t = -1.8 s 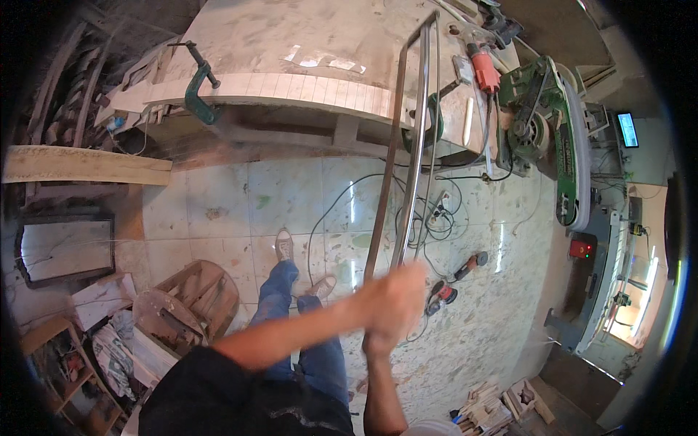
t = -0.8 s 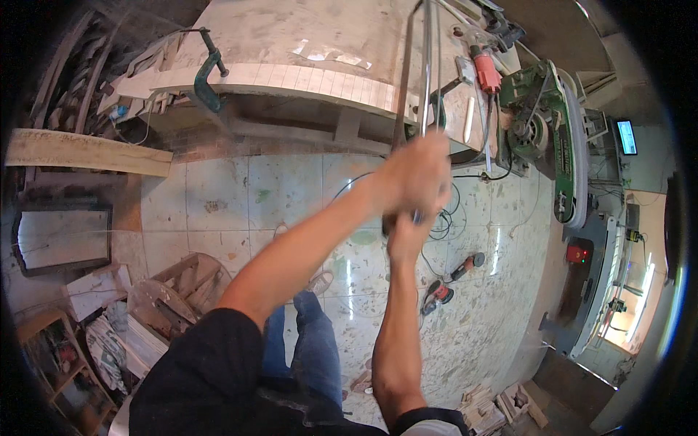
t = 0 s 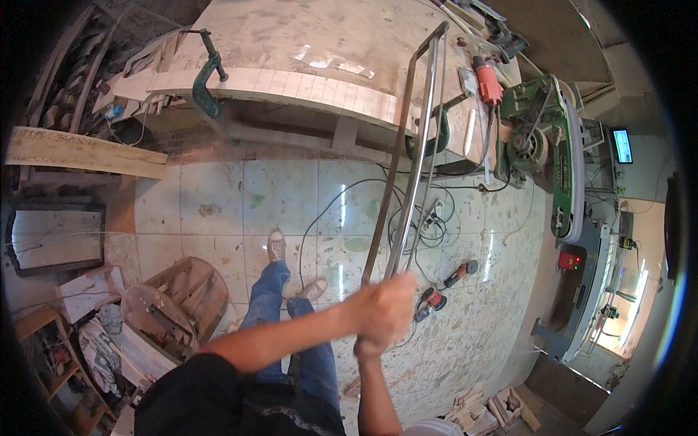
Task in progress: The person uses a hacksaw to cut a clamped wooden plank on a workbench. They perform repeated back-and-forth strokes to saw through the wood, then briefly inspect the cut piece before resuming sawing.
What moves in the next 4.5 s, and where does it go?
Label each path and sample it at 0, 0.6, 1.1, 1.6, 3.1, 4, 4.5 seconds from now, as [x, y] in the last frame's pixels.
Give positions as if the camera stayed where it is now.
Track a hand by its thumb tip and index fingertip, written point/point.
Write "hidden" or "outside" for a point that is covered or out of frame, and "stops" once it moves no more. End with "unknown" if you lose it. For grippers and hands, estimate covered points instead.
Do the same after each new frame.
metal-framed hacksaw: [412, 185] [416, 164] [415, 192] [412, 197] [412, 142] [424, 115] [436, 192]
left hand: [409, 300]/[408, 292] [433, 280]/[423, 276] [410, 326]/[406, 321] [414, 327]/[410, 321] [414, 265]/[407, 260] [430, 224]/[419, 217] [442, 348]/[444, 338]
right hand: [377, 277]/[385, 275] [392, 288]/[414, 269] [377, 299]/[394, 290] [379, 326]/[402, 302] [385, 252]/[389, 245] [396, 221]/[403, 216] [396, 342]/[401, 340]

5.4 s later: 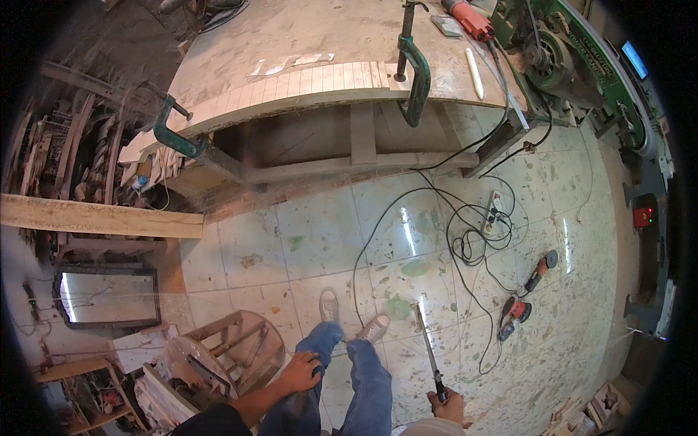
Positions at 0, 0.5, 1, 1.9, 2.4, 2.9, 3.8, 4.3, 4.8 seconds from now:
metal-framed hacksaw: [431, 354] [439, 347] [440, 350] [438, 359] [422, 369] [414, 370] [403, 256] [407, 245] [404, 251]
left hand: [318, 375]/[317, 365] [336, 336]/[336, 328] [336, 339]/[335, 332] [331, 357]/[326, 346] [300, 328]/[299, 320] [234, 298]/[235, 299] [342, 88]/[339, 78] [352, 97]/[340, 89] [353, 98]/[338, 89]
right hand: [430, 395]/[437, 401] [463, 363]/[468, 364] [468, 360]/[475, 370] [450, 358]/[461, 364] [417, 386]/[423, 390] [427, 371]/[438, 378] [406, 282]/[419, 296] [405, 271]/[414, 276] [405, 259]/[403, 249]

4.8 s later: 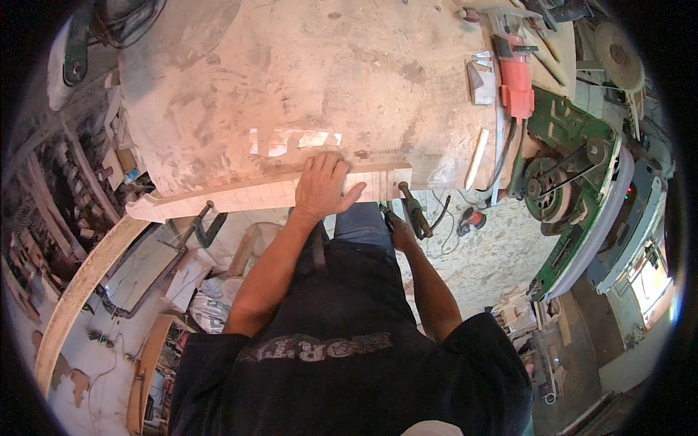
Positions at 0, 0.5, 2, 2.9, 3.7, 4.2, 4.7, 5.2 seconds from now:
metal-framed hacksaw: [387, 216] [384, 212] [389, 234] [387, 261] [373, 302] [382, 298] [383, 285] [380, 288]
left hand: [361, 186]/[346, 168] [361, 186]/[345, 168] [263, 231]/[257, 225] [288, 269]/[284, 264] [363, 358]/[359, 357] [394, 341]/[396, 344] [395, 333]/[397, 336] [392, 336]/[394, 336]
right hand: [388, 225]/[387, 213] [382, 221]/[383, 209] [392, 252]/[404, 252] [390, 278]/[401, 276] [400, 355]/[404, 352] [390, 316]/[388, 309] [400, 307]/[391, 297] [389, 309]/[388, 298]

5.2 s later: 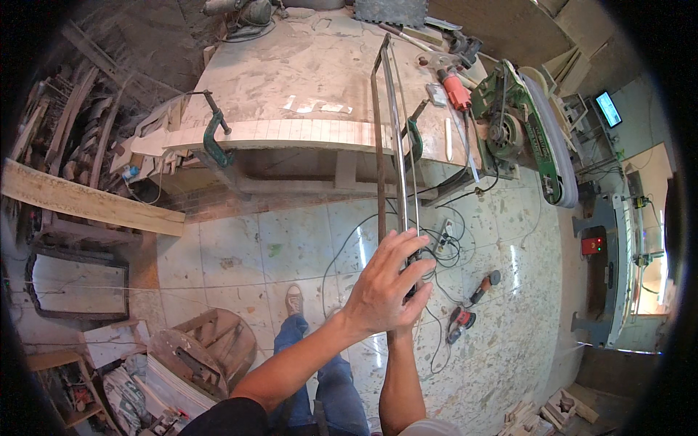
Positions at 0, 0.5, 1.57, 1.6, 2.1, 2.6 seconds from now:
metal-framed hacksaw: [396, 158] [390, 173] [384, 134] [386, 138] [386, 115] [385, 121]
left hand: [426, 287]/[431, 266] [424, 300]/[413, 299] [423, 240]/[408, 245] [422, 246]/[407, 250] [429, 211]/[412, 214] [423, 221]/[408, 224]
right hand: [405, 278]/[400, 272] [385, 314]/[422, 297] [382, 263]/[383, 266] [381, 269]/[384, 269] [389, 233]/[385, 239] [384, 241]/[385, 245]

